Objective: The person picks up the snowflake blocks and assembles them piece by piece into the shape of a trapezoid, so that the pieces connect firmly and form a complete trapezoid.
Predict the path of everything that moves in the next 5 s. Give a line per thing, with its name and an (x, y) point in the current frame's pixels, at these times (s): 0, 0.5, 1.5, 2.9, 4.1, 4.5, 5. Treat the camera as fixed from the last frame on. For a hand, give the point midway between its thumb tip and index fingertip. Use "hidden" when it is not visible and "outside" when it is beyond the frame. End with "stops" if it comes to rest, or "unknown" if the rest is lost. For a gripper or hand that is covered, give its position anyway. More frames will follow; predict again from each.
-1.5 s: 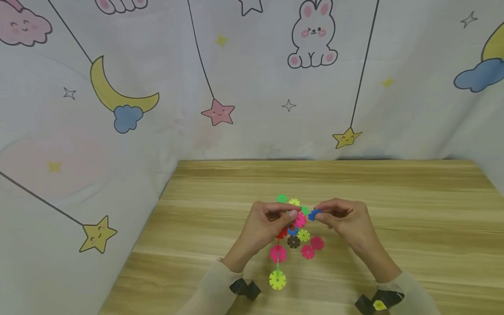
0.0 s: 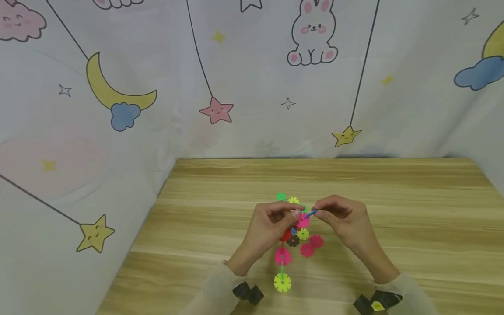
chain of multicolored snowflake blocks: (285, 237) (280, 243) (276, 245) (276, 244) (273, 249) (272, 248) (279, 247)
blue snowflake block: (312, 214) (308, 216) (302, 216) (305, 221) (309, 228) stops
pink snowflake block: (316, 241) (316, 241) (319, 239) (319, 224) (319, 227) (317, 226) (315, 222)
left hand: (297, 211) (300, 211) (296, 210) (299, 214) (302, 221) (301, 220) (302, 216)
right hand: (309, 211) (302, 217) (308, 237) (316, 219) stops

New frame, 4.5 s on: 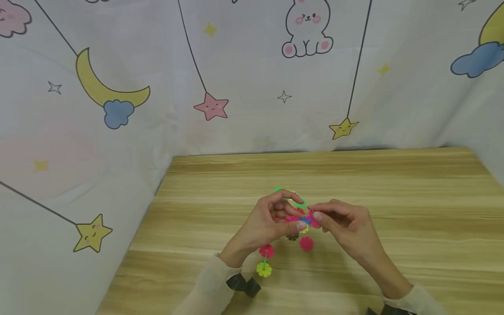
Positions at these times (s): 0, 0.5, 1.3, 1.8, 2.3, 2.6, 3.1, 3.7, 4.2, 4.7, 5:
chain of multicolored snowflake blocks: (270, 243) (278, 242) (272, 252) (266, 250) (264, 249) (263, 247) (263, 247) (264, 249) (269, 249) (286, 256) (307, 260)
blue snowflake block: (306, 220) (306, 220) (294, 227) (291, 225) (291, 224) (290, 223) (290, 223) (291, 225) (292, 221) (297, 219) (302, 221)
pink snowflake block: (315, 220) (313, 216) (302, 219) (300, 218) (301, 218) (300, 217) (300, 218) (302, 218) (301, 213) stops
pink snowflake block: (306, 243) (306, 243) (306, 243) (306, 242) (310, 240) (312, 232) (316, 225) (314, 223) (311, 221) (308, 217) (308, 214)
left hand: (299, 214) (299, 210) (296, 208) (294, 206) (294, 205) (293, 206) (295, 211) (296, 212) (294, 207) stops
right hand: (307, 213) (310, 213) (307, 225) (298, 236) (302, 234) (306, 226) (310, 221) (312, 222) (308, 222) (304, 219) (305, 217)

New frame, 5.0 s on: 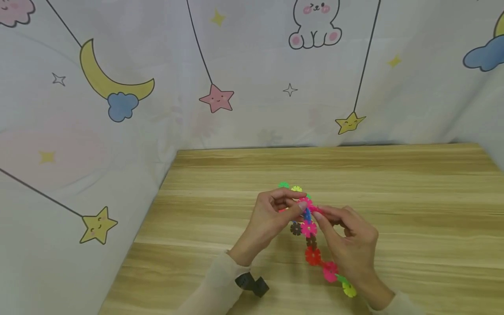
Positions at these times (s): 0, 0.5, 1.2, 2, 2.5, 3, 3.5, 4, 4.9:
chain of multicolored snowflake blocks: (313, 255) (317, 257) (316, 254) (317, 248) (318, 226) (328, 243) (325, 242) (292, 235) (276, 230)
blue snowflake block: (308, 216) (309, 217) (308, 216) (305, 211) (309, 210) (310, 209) (312, 209) (292, 204) (287, 201)
pink snowflake block: (306, 205) (306, 206) (306, 206) (299, 199) (301, 201) (303, 202) (303, 200) (291, 193) (291, 192)
pink snowflake block: (315, 209) (315, 211) (315, 209) (309, 204) (313, 203) (315, 204) (316, 203) (297, 200) hidden
left hand: (300, 201) (301, 202) (300, 200) (295, 195) (298, 197) (299, 198) (303, 198) (288, 191) (287, 190)
right hand: (310, 213) (310, 215) (312, 210) (301, 218) (305, 216) (309, 212) (307, 211) (316, 205) (306, 217)

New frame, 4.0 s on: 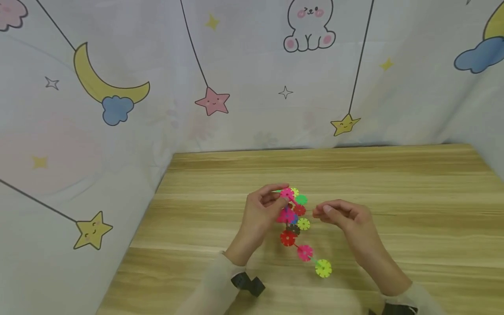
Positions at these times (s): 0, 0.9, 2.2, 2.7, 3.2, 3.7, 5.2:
chain of multicolored snowflake blocks: (288, 237) (272, 232) (277, 232) (282, 234) (288, 237) (292, 239) (294, 241)
yellow snowflake block: (304, 224) (309, 223) (310, 209) (307, 212) (307, 211) stops
right hand: (312, 206) (303, 218) (305, 207) stops

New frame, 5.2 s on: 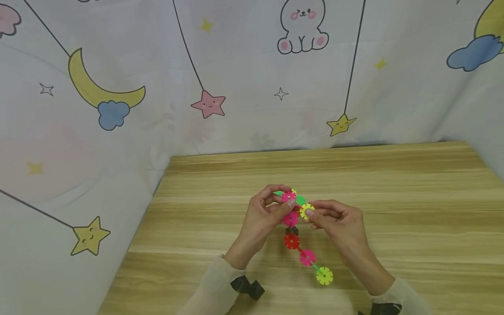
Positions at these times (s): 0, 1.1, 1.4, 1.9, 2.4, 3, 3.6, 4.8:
chain of multicolored snowflake blocks: (291, 242) (294, 247) (286, 251) (293, 247) (285, 244) (270, 243) stops
pink snowflake block: (289, 199) (284, 205) (278, 209) (275, 209) (269, 208) (257, 203) stops
pink snowflake block: hidden hidden (287, 212) (285, 212) (276, 212) (266, 208) stops
yellow snowflake block: (307, 212) (303, 215) (295, 219) (295, 214) (287, 212) (275, 210) stops
left hand: (287, 195) (286, 202) (283, 208) (289, 207) (281, 205) (271, 201) stops
right hand: (302, 207) (299, 209) (293, 214) (295, 209) (300, 200) (292, 196) (299, 195) (301, 201)

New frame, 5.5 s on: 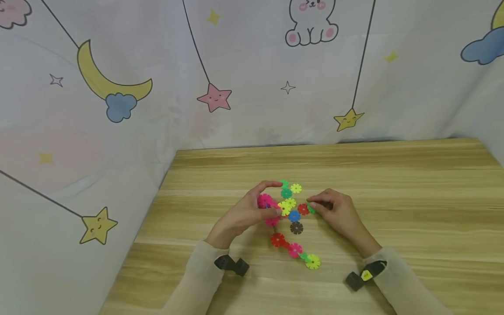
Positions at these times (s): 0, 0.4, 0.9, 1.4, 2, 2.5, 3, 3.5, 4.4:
chain of multicolored snowflake blocks: (278, 240) (277, 231) (285, 232) (278, 240) (272, 234) (271, 235) (254, 226) (255, 233) (258, 235)
blue snowflake block: (267, 207) (270, 201) (279, 206) (289, 212) (287, 208) (283, 203) (278, 197) (286, 206) (286, 211)
pink snowflake block: (265, 200) (267, 194) (274, 191) (287, 198) (292, 198) (290, 194) (285, 189) (294, 200) (295, 204)
pink snowflake block: (274, 206) (276, 200) (283, 195) (293, 207) (295, 207) (295, 205) (308, 195) (306, 201) (305, 205)
yellow snowflake block: (283, 208) (286, 204) (292, 199) (300, 214) (297, 218) (299, 218) (320, 203) (319, 203) (316, 208)
left hand: (277, 197) (271, 191) (277, 188) (286, 196) (284, 199) (280, 192) (278, 188) (286, 197) (289, 201)
right hand: (304, 202) (305, 204) (306, 198) (291, 200) (288, 204) (286, 206) (302, 195) (300, 199) (296, 205)

